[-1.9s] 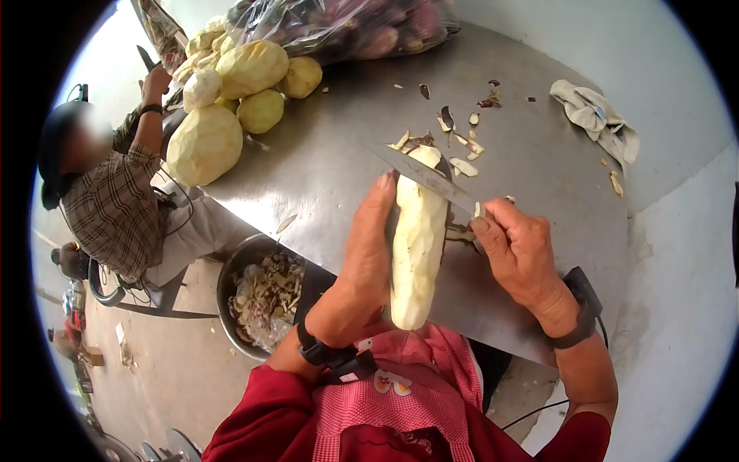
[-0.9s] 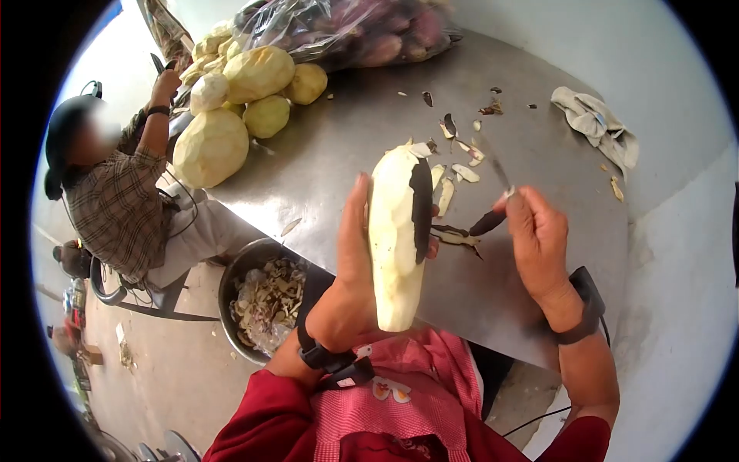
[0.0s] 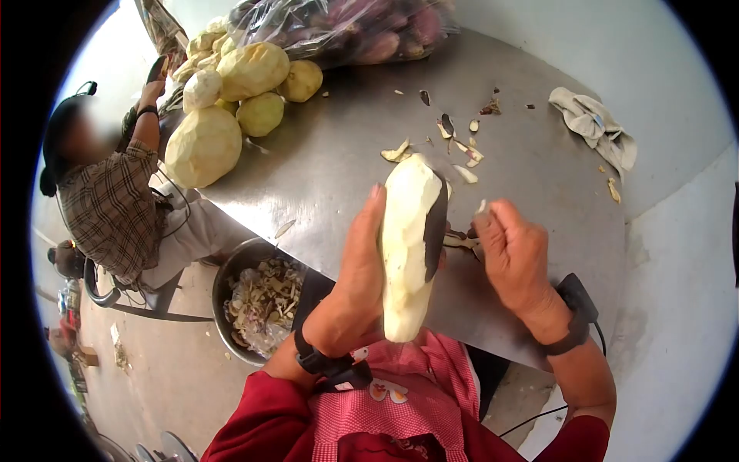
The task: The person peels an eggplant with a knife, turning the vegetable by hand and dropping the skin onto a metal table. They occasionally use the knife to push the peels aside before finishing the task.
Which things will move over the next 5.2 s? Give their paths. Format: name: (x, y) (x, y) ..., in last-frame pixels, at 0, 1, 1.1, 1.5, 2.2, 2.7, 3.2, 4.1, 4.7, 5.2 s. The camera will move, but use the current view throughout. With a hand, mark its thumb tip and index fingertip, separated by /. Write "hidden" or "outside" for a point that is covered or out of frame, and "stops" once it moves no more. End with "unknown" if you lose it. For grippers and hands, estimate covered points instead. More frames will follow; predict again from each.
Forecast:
long, partly peeled purple eggplant: (412, 245) (416, 244) (410, 244) (404, 229) (394, 224) (394, 222) (396, 223) (390, 229) stops
steel kitchen knife: (465, 187) (493, 168) (492, 169) (422, 239) (476, 198) (411, 263) (433, 233) (477, 190) (457, 205) (400, 264)
left hand: (377, 183)/(433, 192) (375, 174)/(435, 184) (367, 173)/(435, 178) (356, 180)/(410, 174) (336, 178)/(390, 166) (337, 177)/(391, 164) (331, 177)/(382, 163) (343, 179)/(396, 169) (343, 182)/(395, 171) (340, 177)/(403, 173)
right hand: (473, 214)/(493, 222) (505, 191)/(500, 215) (506, 193)/(498, 217) (459, 252)/(476, 248) (479, 226)/(498, 233) (448, 277)/(476, 266) (471, 246)/(490, 245) (479, 221)/(504, 226) (481, 226)/(498, 233) (434, 285)/(462, 272)

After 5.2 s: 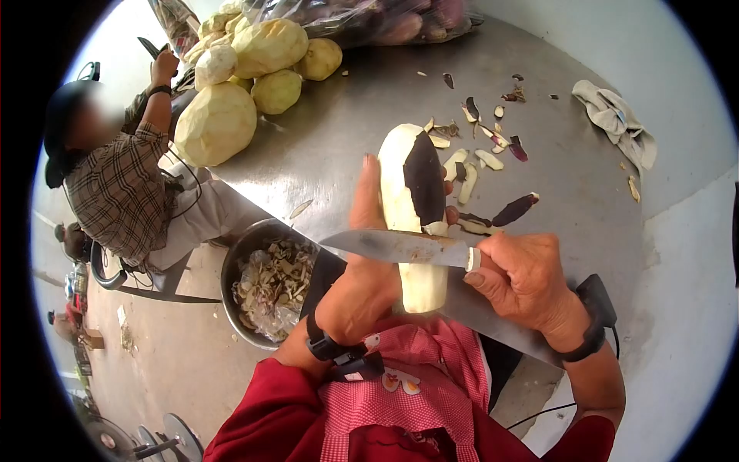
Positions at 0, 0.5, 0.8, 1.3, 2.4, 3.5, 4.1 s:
long, partly peeled purple eggplant: (416, 215) (421, 220) (420, 218) (422, 217) (431, 227) (427, 227) (424, 219)
steel kitchen knife: (425, 251) (418, 259) (425, 243) (431, 231) (439, 212) (504, 148) (415, 282)
left hand: (363, 155)/(431, 154) (370, 157)/(437, 161) (372, 156)/(440, 162) (374, 158)/(437, 159) (386, 163)/(439, 162) (387, 157)/(456, 162) (373, 155)/(432, 151)
right hand: (459, 274)/(489, 261) (455, 281)/(487, 270) (458, 265)/(490, 255) (463, 254)/(495, 248) (470, 242)/(503, 241) (522, 182)/(528, 201) (451, 295)/(485, 283)

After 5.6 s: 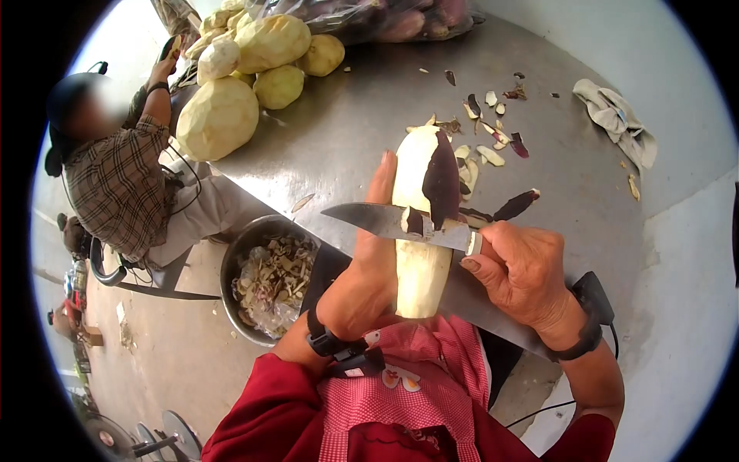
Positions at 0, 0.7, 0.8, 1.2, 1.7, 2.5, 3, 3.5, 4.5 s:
long, partly peeled purple eggplant: (424, 217) (427, 220) (429, 220) (428, 219) (424, 212) (436, 217) (432, 227) (438, 227) (443, 230)
steel kitchen knife: hidden (434, 220) (432, 227) (463, 180) (507, 148) (438, 222) (496, 164) (454, 199) (481, 182)
left hand: (386, 150)/(448, 160) (384, 152)/(442, 151) (388, 151)/(444, 152) (394, 151)/(445, 149) (395, 148)/(446, 150) (394, 149)/(456, 154) (395, 157)/(451, 155) (401, 155)/(448, 151) (404, 158)/(460, 172)

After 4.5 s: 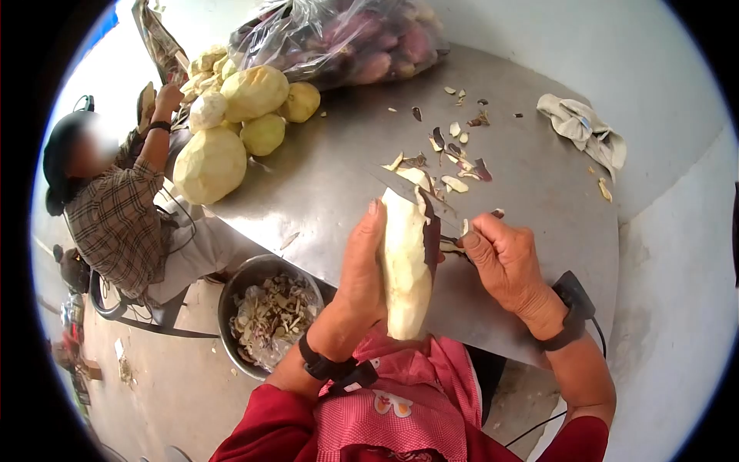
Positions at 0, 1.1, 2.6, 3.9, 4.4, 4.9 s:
long, partly peeled purple eggplant: (408, 254) (414, 260) (423, 269) (392, 235) stops
steel kitchen knife: (438, 209) (434, 211) (465, 209) (401, 266) (393, 275) (403, 257)
left hand: (368, 196)/(420, 202) (387, 212)/(418, 193) (426, 249)/(422, 194) (357, 184)/(406, 186) (350, 186)/(403, 188) (354, 189)/(406, 193)
right hand: (462, 229)/(480, 239) (464, 239)/(485, 248) (508, 223)/(514, 225) (435, 282)/(458, 272) (426, 288)/(460, 281) (434, 274)/(466, 268)

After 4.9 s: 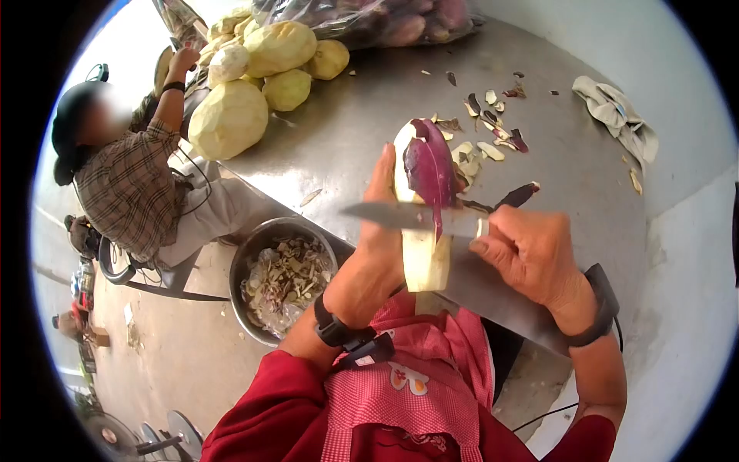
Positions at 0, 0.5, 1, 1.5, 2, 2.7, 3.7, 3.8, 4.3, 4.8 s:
long, partly peeled purple eggplant: (425, 200) (427, 204) (431, 210) (435, 208) (437, 211) (433, 214) (435, 209) (436, 210) (436, 212) (440, 215)
steel kitchen knife: (436, 221) (429, 233) (448, 199) (430, 233) (440, 207) (442, 202) (435, 215) (435, 211) (515, 155) (449, 188)
left hand: (386, 144)/(444, 152) (387, 148)/(446, 152) (393, 150)/(449, 153) (394, 146)/(451, 150) (396, 148)/(451, 155) (397, 146)/(453, 144) (396, 154)/(440, 141) (395, 152)/(441, 142) (398, 152)/(450, 146) (405, 155)/(451, 150)
right hand: (469, 241)/(503, 238) (463, 252)/(499, 249) (478, 226)/(509, 228) (465, 248)/(502, 245) (473, 228)/(509, 230) (472, 231)/(504, 234) (465, 239)/(502, 241) (465, 237)/(502, 238) (517, 176)/(541, 197) (473, 223)/(508, 227)

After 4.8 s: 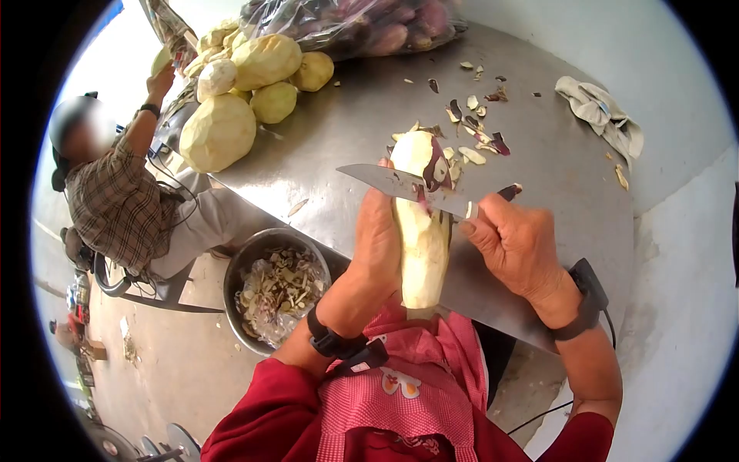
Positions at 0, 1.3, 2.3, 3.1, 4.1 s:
steel kitchen knife: (430, 193) (419, 213) (413, 224) (418, 217) (435, 194)
left hand: (385, 163)/(431, 156) (373, 151)/(426, 145) (367, 156)/(425, 155) (367, 155)/(425, 152) (368, 163)/(422, 155)
right hand: (453, 225)/(489, 228) (453, 235)/(482, 236) (442, 248)/(479, 246) (446, 240)/(482, 238) (459, 219)/(490, 226)

